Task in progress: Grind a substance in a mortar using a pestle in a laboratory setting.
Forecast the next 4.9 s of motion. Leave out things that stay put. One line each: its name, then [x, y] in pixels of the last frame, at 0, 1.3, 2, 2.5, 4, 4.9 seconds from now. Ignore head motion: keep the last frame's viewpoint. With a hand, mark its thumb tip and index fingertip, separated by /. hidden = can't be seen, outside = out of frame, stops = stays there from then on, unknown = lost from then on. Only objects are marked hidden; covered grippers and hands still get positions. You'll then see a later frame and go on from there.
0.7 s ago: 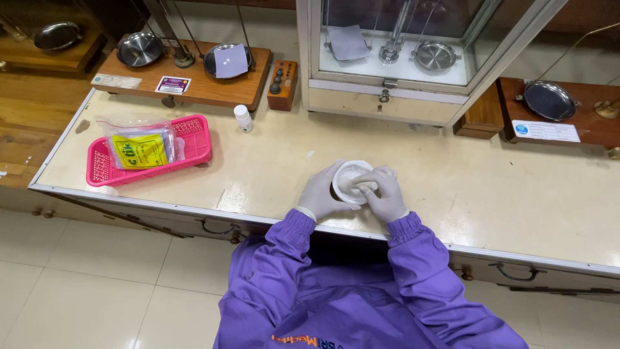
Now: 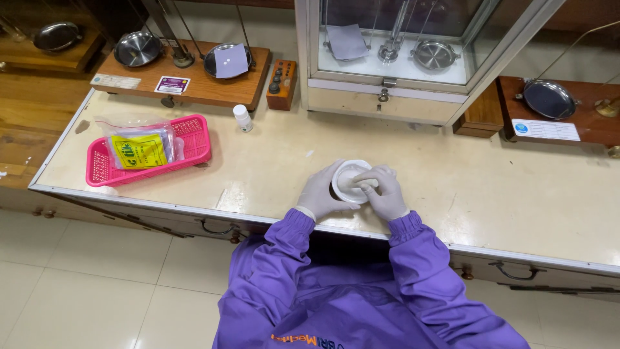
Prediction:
right hand: [358, 185]/[355, 183] [357, 182]/[357, 179] [360, 179]/[358, 181] [364, 177]/[364, 175] [367, 174]/[365, 180] [377, 172]/[374, 179]

